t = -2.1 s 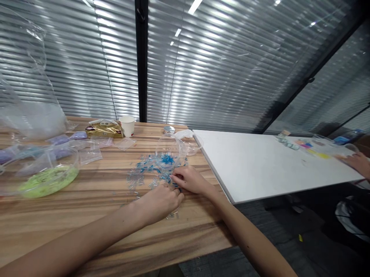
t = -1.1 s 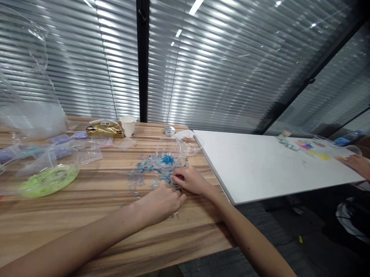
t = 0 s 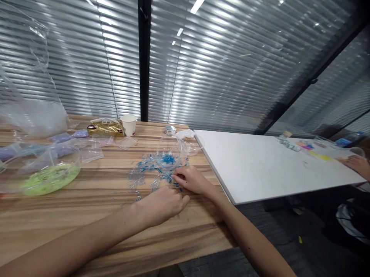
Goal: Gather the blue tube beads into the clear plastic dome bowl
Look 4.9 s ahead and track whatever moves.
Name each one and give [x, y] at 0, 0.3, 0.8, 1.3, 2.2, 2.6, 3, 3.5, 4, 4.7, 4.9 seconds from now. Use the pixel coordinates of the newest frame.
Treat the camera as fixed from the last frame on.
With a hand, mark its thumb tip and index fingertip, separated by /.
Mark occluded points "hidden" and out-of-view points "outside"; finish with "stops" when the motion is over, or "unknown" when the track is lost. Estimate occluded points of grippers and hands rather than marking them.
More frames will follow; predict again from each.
clear plastic dome bowl: [169, 152] [169, 152] [169, 152] [169, 152] [169, 152] [169, 152] [169, 152] [169, 152] [169, 151] [170, 156] [165, 159]
right hand: [174, 176]/[180, 183] [174, 176]/[179, 184] [174, 177]/[180, 184] [174, 176]/[179, 183] [174, 176]/[180, 184] [174, 176]/[179, 183] [175, 177]/[176, 183] [175, 173]/[178, 180] [175, 162]/[183, 173] [186, 160]/[190, 170] [186, 161]/[190, 171]

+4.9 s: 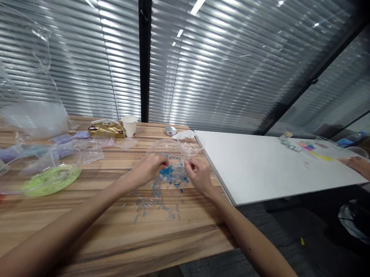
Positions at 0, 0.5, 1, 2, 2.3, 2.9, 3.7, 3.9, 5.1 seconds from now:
clear plastic dome bowl: [166, 159] [178, 153] [178, 153] [172, 156] [170, 157] [174, 158] [175, 156] [174, 155] [169, 157]
left hand: [163, 166]/[166, 170] [170, 180]/[175, 186] [174, 182]/[180, 187] [167, 165]/[171, 169] [167, 168]/[171, 170] [135, 187]/[141, 194] [163, 179]/[165, 184] [161, 179]/[164, 183] [164, 165]/[170, 166]
right hand: [187, 162]/[191, 172] [194, 156]/[197, 167] [194, 157]/[196, 167] [190, 160]/[193, 171] [190, 161]/[192, 171] [190, 160]/[192, 171] [191, 159]/[194, 170] [192, 159]/[195, 170] [188, 161]/[191, 172]

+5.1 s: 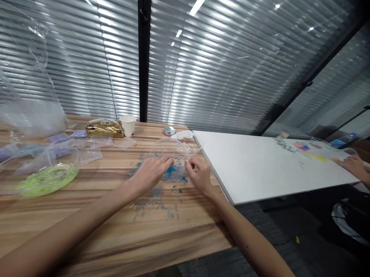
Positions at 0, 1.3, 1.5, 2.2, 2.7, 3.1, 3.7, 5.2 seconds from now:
left hand: [163, 165]/[169, 166] [169, 175]/[175, 178] [164, 168]/[170, 169] [174, 190]/[183, 197] [170, 190]/[175, 194] [170, 184]/[179, 187] [167, 167]/[174, 169] [163, 150]/[167, 138]

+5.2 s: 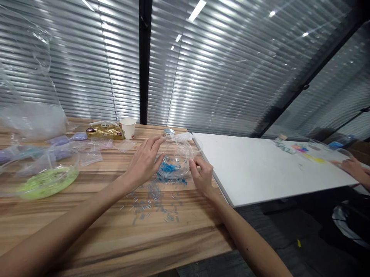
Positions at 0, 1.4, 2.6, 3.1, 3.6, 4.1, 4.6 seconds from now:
left hand: [163, 152]/[167, 140] [168, 181]/[171, 171] [167, 193]/[174, 179] [168, 193]/[174, 181] [171, 192]/[176, 180] stops

